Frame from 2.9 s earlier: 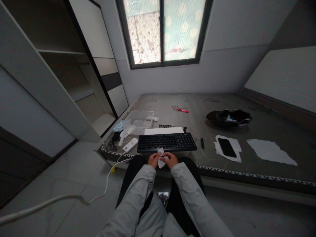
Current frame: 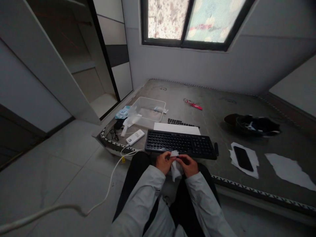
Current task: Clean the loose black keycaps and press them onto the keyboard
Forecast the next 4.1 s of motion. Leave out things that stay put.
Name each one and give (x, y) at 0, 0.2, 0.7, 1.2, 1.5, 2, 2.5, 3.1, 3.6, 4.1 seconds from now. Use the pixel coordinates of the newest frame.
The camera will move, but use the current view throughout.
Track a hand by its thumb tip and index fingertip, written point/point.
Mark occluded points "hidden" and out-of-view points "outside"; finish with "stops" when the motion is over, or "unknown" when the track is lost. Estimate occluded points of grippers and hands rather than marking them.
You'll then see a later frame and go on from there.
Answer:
white cleaning wipe: (175, 166) (172, 162) (170, 161) (169, 162) (169, 162) (169, 162) (169, 163) (168, 157) (170, 155) (172, 153)
black keycap: (177, 157) (179, 155) (173, 137) (169, 133) (169, 134) (169, 134) hidden hidden hidden hidden
left hand: (175, 157)/(174, 156) (170, 154)/(170, 153) (170, 154)/(170, 154) (169, 154)/(169, 154) (169, 155)/(169, 154) (169, 155)/(169, 154) (168, 154)/(168, 154) (164, 147)/(165, 148) unknown
right hand: (177, 159)/(178, 157) (179, 155)/(182, 154) (173, 136)/(175, 135) (169, 132)/(171, 133) (169, 132)/(170, 133) (169, 133)/(171, 133) (178, 126)/(178, 128) (185, 119)/(186, 120) (181, 120)/(181, 119) (183, 117)/(184, 117)

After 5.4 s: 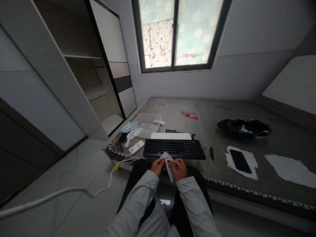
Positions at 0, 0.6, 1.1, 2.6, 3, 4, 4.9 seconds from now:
white cleaning wipe: (168, 165) (168, 169) (170, 170) (167, 169) (169, 174) (169, 174) (176, 172)
left hand: (165, 160)/(167, 160) (166, 160)/(168, 158) (168, 161)/(169, 160) (169, 164)/(168, 163) (170, 165)/(170, 163) (168, 163)/(169, 161) (172, 166)/(172, 161)

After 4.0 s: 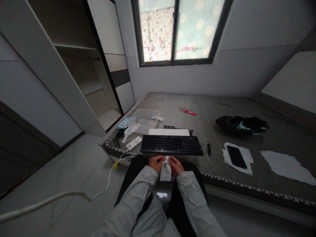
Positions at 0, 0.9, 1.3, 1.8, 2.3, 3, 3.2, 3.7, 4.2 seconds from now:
white cleaning wipe: (166, 170) (173, 168) (171, 162) (170, 161) (170, 164) (171, 165) (166, 165) (169, 164) (169, 162)

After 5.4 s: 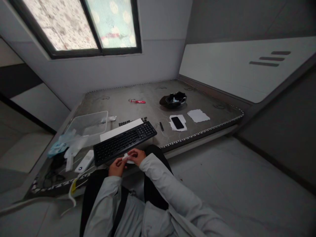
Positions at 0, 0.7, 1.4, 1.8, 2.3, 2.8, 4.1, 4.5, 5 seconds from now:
white cleaning wipe: (127, 159) (128, 160) (126, 164) stops

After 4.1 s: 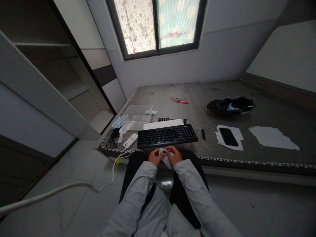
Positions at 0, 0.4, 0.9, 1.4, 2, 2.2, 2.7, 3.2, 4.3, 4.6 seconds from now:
white cleaning wipe: (164, 158) (162, 156) (162, 157) (163, 159) (162, 160) (160, 158) (158, 156) stops
black keycap: (164, 151) (163, 151) (164, 149) (164, 151) (165, 147) (164, 144) (153, 133) stops
left hand: (165, 154)/(164, 150) (162, 151)/(161, 149) (162, 151)/(162, 149) (162, 150)/(163, 149) (161, 152)/(162, 152) (159, 151)/(160, 150) (157, 149)/(158, 148) stops
right hand: (166, 151)/(166, 149) (164, 153)/(163, 150) (165, 153)/(165, 149) (164, 153)/(165, 151) (166, 148)/(167, 145) (164, 145)/(166, 143) (153, 133)/(154, 131) stops

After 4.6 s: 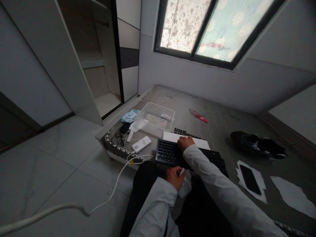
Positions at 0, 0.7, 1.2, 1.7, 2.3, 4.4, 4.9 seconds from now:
white cleaning wipe: (185, 184) (185, 184) (186, 183) (186, 183) (185, 183) (186, 167) hidden
left hand: (184, 172)/(185, 171) (184, 172)/(185, 171) (185, 172)/(185, 171) (184, 172)/(185, 171) (185, 172)/(185, 171) (182, 165)/(184, 164) unknown
right hand: (180, 146)/(178, 145) (179, 146)/(179, 145) (179, 146)/(179, 144) (179, 146)/(179, 144) (179, 147)/(177, 146) (192, 128)/(192, 129) (187, 129)/(188, 129)

